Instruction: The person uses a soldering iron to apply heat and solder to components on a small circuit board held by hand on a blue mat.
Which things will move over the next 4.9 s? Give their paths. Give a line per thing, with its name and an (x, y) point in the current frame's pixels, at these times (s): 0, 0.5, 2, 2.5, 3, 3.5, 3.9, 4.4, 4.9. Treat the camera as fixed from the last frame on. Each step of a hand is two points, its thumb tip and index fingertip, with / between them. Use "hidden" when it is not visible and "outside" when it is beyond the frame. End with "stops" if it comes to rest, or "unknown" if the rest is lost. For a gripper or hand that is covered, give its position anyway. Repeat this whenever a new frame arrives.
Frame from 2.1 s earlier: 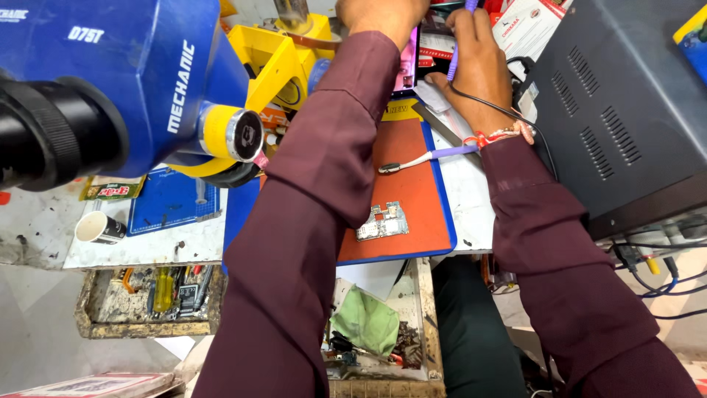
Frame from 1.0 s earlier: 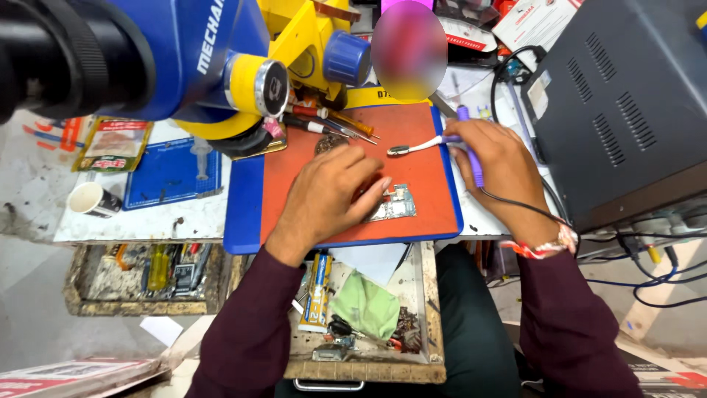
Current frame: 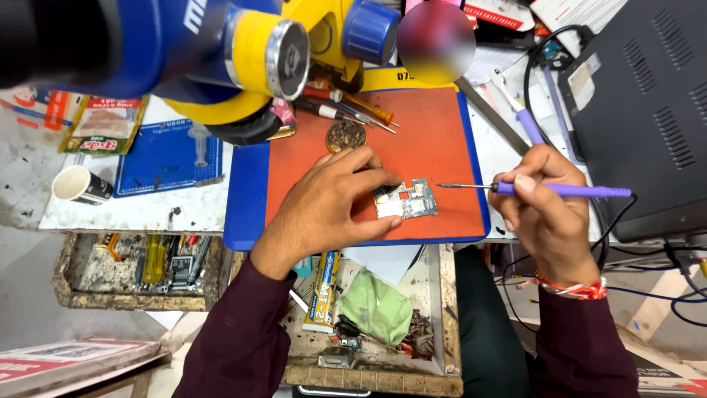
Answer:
purple soldering iron: (536, 189) (509, 194) stops
right hand: (525, 181)/(511, 178) (482, 204)/(474, 188) (488, 208)/(483, 198) stops

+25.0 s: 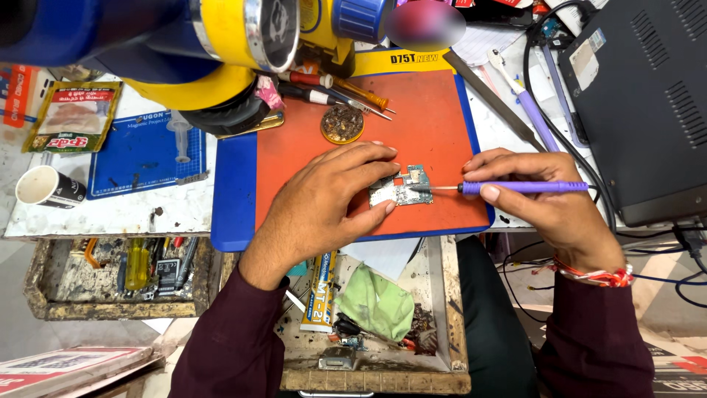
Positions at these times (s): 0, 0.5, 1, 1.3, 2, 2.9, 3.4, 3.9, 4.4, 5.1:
right hand: (482, 197)/(472, 180) (486, 197)/(475, 182) (486, 199)/(476, 183) (486, 197)/(477, 180) (485, 194)/(475, 179) (486, 198)/(476, 182) (486, 195)/(476, 179) (486, 198)/(478, 181) (487, 198)/(478, 183) (495, 196)/(487, 182)

